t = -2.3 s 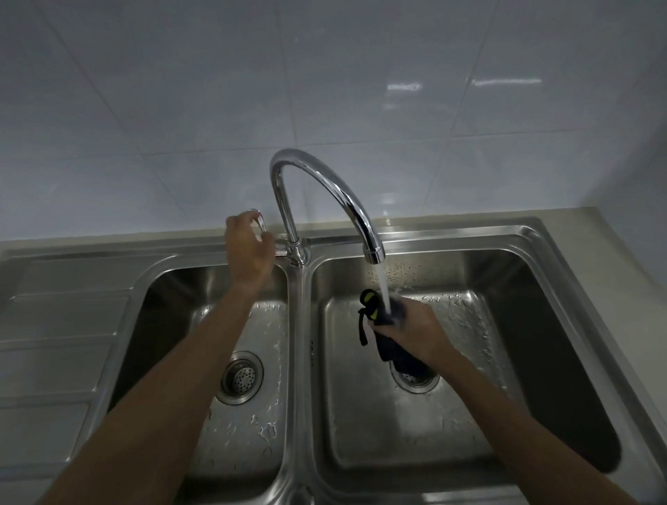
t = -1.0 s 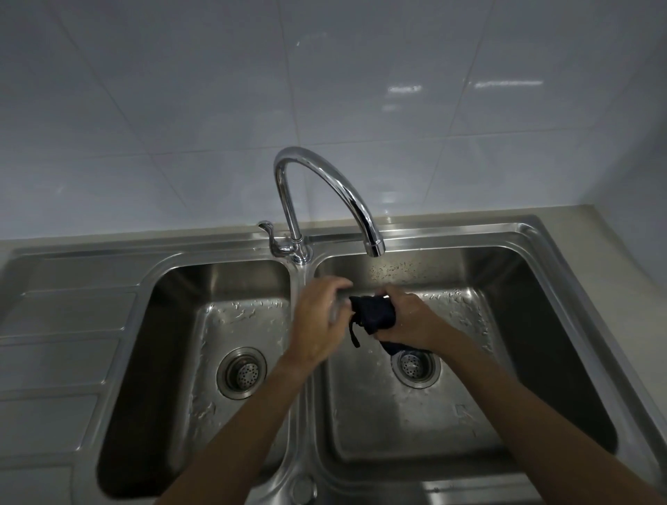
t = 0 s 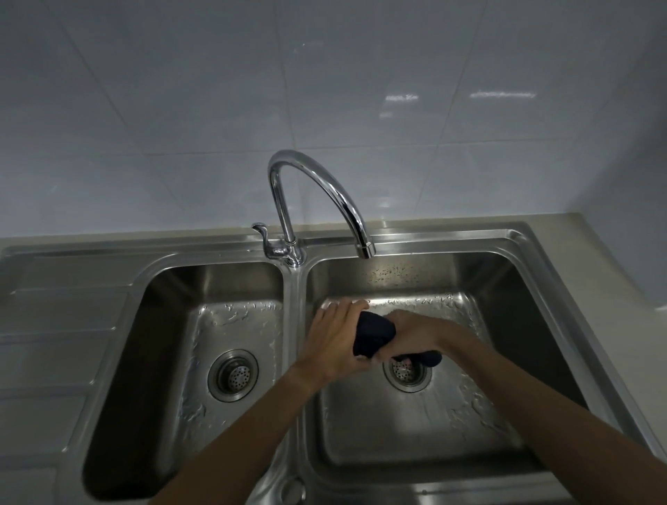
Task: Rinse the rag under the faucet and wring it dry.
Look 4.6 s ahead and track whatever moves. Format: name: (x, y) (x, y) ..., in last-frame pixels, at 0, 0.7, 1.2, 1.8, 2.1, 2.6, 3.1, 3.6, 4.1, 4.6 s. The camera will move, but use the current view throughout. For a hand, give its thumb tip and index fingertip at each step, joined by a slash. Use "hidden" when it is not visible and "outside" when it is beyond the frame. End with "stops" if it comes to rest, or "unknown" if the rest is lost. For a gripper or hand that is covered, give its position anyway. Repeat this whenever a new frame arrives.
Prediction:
dark navy and yellow rag: (376, 335) (378, 337) (379, 335) (396, 338) (382, 330) (378, 320) (380, 323) (382, 313) (387, 318) (394, 321)
left hand: (371, 368)/(365, 313) (366, 341)/(365, 333) (377, 347)/(375, 343) (355, 334)/(382, 311) (362, 333)/(365, 323) (373, 334)/(371, 337) (373, 339)/(373, 343) (374, 324)/(378, 322) (376, 331)/(370, 340) (353, 340)/(350, 323)
right hand: (379, 363)/(377, 354) (386, 339)/(387, 326) (391, 334)/(391, 319) (379, 366)/(383, 365) (381, 333)/(395, 327) (391, 330)/(392, 314) (395, 342)/(398, 319) (394, 314)/(393, 305) (401, 316)/(402, 304) (425, 328)/(425, 329)

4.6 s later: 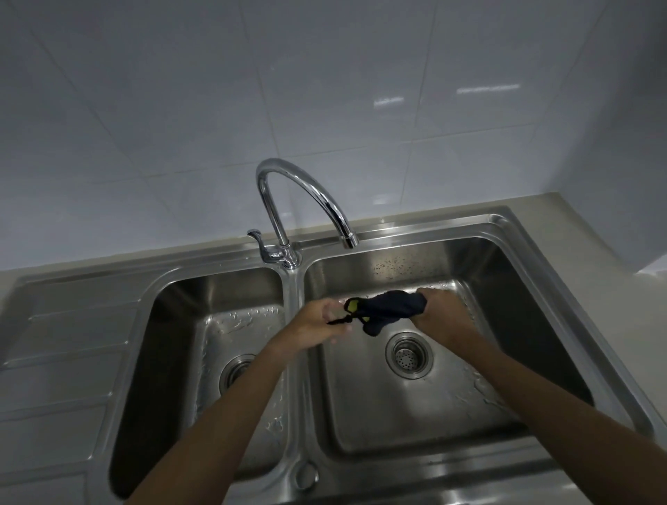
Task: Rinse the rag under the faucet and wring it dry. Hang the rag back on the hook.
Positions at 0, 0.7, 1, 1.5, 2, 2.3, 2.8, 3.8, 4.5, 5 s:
dark navy and yellow rag: (387, 308) (396, 328) (451, 306) (469, 302) (467, 313) (500, 309) (474, 286) (491, 243) (455, 175) (448, 114)
left hand: (350, 329)/(346, 314) (377, 273)/(385, 269) (410, 242)/(420, 234) (441, 198)/(461, 188) (471, 189)/(497, 189) (442, 169)/(448, 165) (454, 173)/(427, 168) (432, 102)/(442, 84) (433, 34)/(437, 27) outside
right hand: (416, 311)/(417, 313) (411, 351)/(412, 328) (463, 304)/(442, 309) (485, 325)/(477, 323) (460, 260)/(450, 242) (460, 259)/(464, 249) (473, 213)/(480, 216) (482, 160)/(478, 174) (460, 29)/(460, 37) outside

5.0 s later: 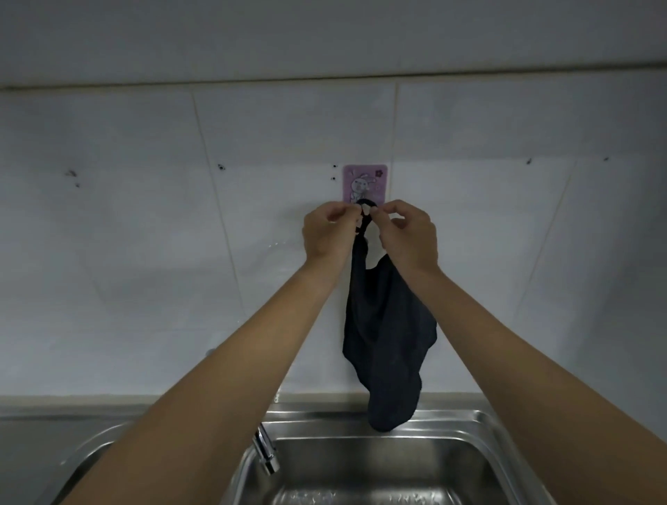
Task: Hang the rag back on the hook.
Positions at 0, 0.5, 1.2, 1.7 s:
dark navy and yellow rag: (389, 331) (380, 346) (365, 350) (367, 344)
left hand: (359, 208)/(365, 210) (356, 232)/(365, 235) (318, 343)/(322, 337) (305, 349)/(303, 346)
right hand: (373, 205)/(369, 217) (372, 229)/(366, 236) (405, 373)/(399, 363) (453, 359)/(453, 362)

